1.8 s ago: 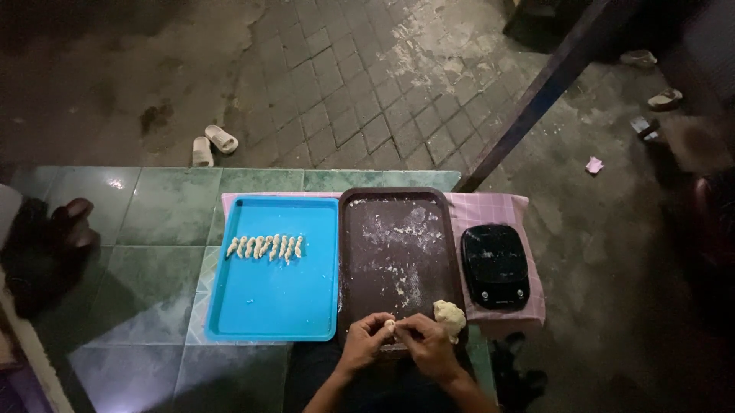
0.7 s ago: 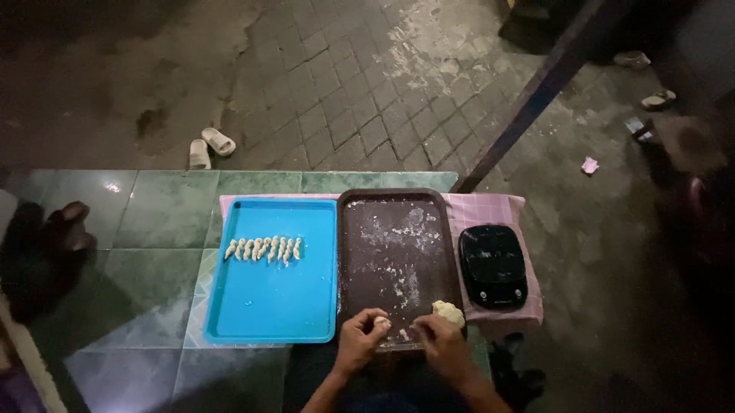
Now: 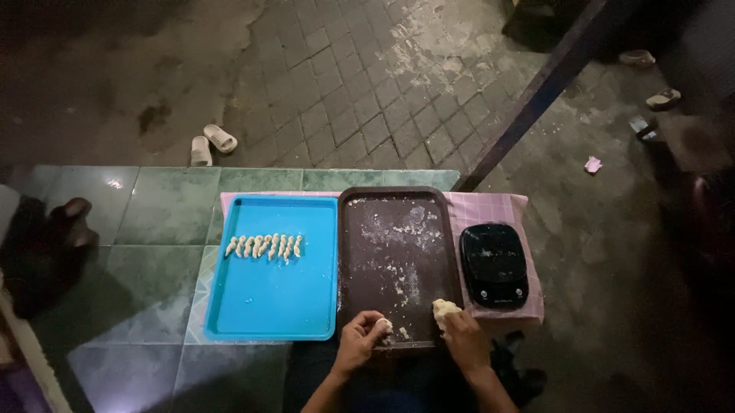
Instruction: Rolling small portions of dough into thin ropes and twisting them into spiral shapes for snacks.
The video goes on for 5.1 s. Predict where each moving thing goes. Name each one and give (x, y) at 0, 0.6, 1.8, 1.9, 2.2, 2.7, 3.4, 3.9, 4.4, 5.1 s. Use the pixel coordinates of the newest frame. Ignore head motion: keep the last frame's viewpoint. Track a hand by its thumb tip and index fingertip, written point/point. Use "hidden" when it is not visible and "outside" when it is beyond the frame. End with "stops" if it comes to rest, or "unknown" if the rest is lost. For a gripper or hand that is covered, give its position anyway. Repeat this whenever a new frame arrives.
small piece of dough: (385, 326) (392, 328) (394, 333) (393, 332) (392, 330) (394, 333) (398, 333) (398, 335) stops
left hand: (384, 326)/(385, 319) (392, 326)/(394, 326) (393, 330)/(397, 329) (393, 328)/(400, 328) (394, 333)/(387, 322) (397, 331)/(393, 309) (393, 328)/(404, 333) (388, 323)/(402, 328) (395, 333)/(408, 341) (398, 338)/(400, 353)
right hand: (448, 327)/(446, 320) (404, 340)/(401, 328) (397, 335)/(395, 332) (396, 334)/(396, 335) (396, 337)/(395, 333) (393, 339)/(397, 329) (395, 333)/(401, 331) (393, 333)/(394, 321) (396, 338)/(391, 332) (395, 343)/(389, 326)

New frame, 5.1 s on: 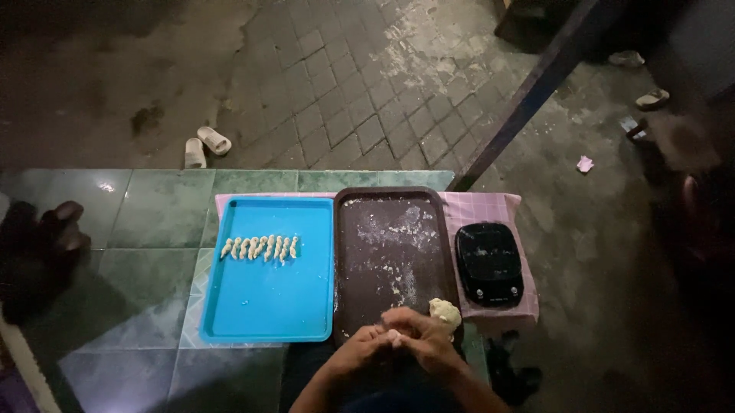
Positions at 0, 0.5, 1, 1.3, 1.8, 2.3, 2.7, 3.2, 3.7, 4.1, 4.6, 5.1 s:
left hand: (395, 335)/(397, 350) (391, 324)/(405, 334) (398, 327)/(399, 351) (390, 321)/(398, 340) (395, 330)/(395, 355) (387, 326)/(399, 346) (392, 333)/(400, 321) (390, 327)/(397, 330) (390, 330)/(385, 310) (386, 324)/(389, 323) stops

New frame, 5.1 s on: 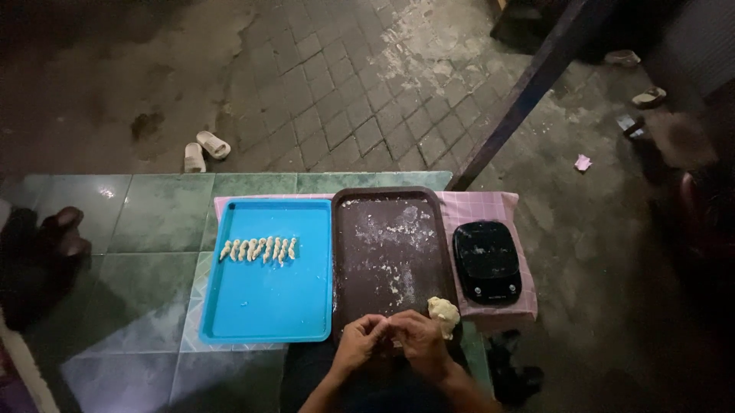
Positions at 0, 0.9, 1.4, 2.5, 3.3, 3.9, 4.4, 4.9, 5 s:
small piece of dough: (388, 330) (388, 325) (384, 311) (374, 297) hidden hidden hidden hidden hidden
left hand: (386, 325)/(390, 325) (388, 330)/(393, 324) (386, 311)/(385, 310) (374, 300)/(372, 295) (383, 345)/(376, 343) (376, 350)/(377, 344) (380, 350)/(376, 343) stops
right hand: (392, 330)/(386, 325) (392, 337)/(385, 321) (387, 312)/(383, 310) (384, 296)/(381, 294) (356, 257)/(377, 231) (351, 254)/(372, 229) (347, 246)/(368, 222) (354, 261)/(375, 237) (352, 242)/(373, 220)

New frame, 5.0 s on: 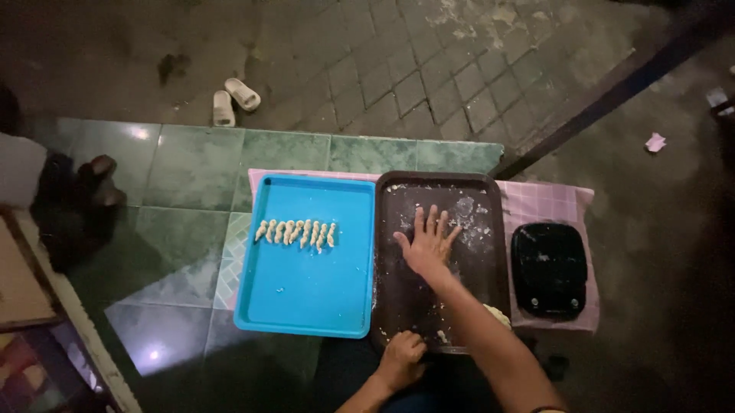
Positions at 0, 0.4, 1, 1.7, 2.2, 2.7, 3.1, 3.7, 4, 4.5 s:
small piece of dough: hidden hidden hidden hidden hidden (419, 253) (430, 268) hidden hidden hidden
right hand: (398, 234)/(422, 209) (396, 274)/(419, 248) (395, 271)/(417, 242) (403, 244)/(430, 219) (396, 251)/(417, 222) (422, 253)/(424, 253) (444, 271)/(448, 262) (400, 295)/(421, 261) (405, 264)/(429, 232) (413, 267)/(433, 236)

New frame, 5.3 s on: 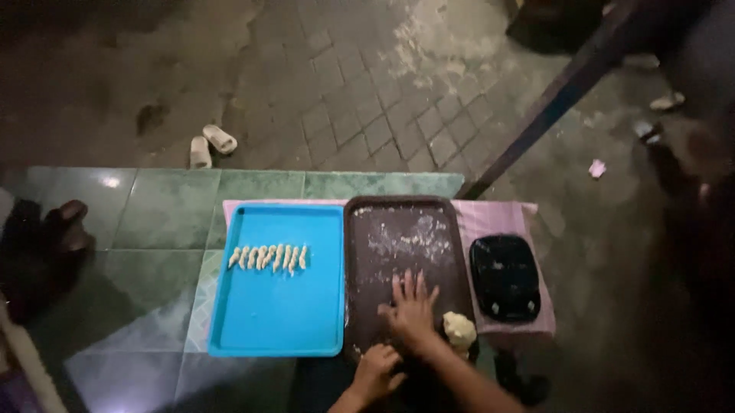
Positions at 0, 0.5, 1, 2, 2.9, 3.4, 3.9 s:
small piece of dough: hidden (400, 288) hidden hidden (405, 313) stops
right hand: (380, 307)/(396, 277) (389, 277)/(409, 251) (381, 285)/(402, 257) (388, 276)/(412, 250) (385, 319)/(406, 288) stops

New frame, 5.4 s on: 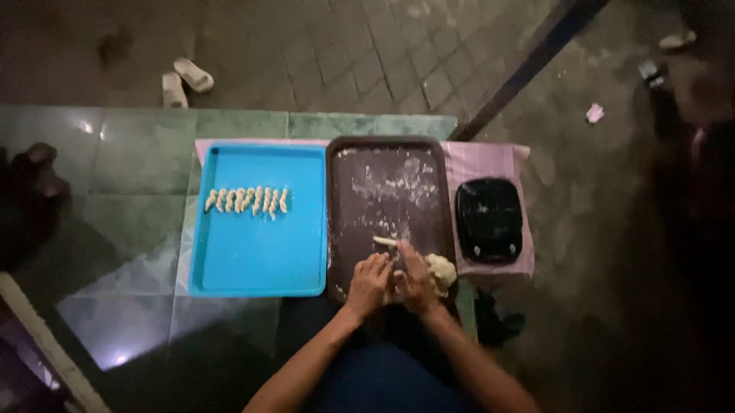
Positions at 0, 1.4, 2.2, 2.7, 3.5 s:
left hand: (393, 278)/(393, 264) (379, 272)/(382, 243) (379, 277)/(376, 243) (385, 271)/(378, 238) (377, 270)/(380, 239)
right hand: (397, 277)/(398, 243) (376, 273)/(387, 243) (377, 273)/(390, 240) (375, 273)/(391, 236) (373, 264)/(386, 235)

